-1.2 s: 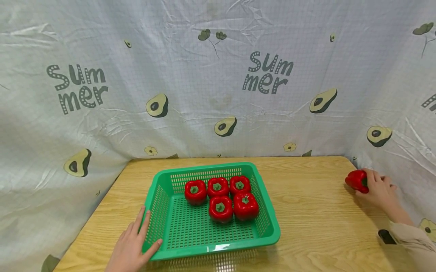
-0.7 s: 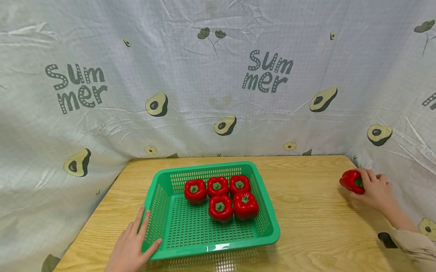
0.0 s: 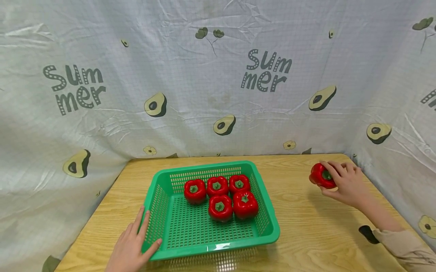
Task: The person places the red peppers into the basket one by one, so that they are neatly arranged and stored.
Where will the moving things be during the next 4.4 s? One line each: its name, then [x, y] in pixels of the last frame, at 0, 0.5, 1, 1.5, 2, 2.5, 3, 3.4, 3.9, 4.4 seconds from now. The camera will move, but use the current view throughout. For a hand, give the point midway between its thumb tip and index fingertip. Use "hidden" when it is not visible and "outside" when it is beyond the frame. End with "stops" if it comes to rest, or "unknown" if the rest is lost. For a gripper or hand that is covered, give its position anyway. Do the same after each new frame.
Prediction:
red bell pepper: [323, 175] [304, 177] [283, 183] [264, 189] [235, 192] [207, 197] [195, 202] [194, 205] [194, 208] [194, 212]
right hand: [317, 175] [297, 176] [275, 181] [253, 189] [223, 192] [197, 198] [186, 203] [185, 206] [184, 214] [185, 219]

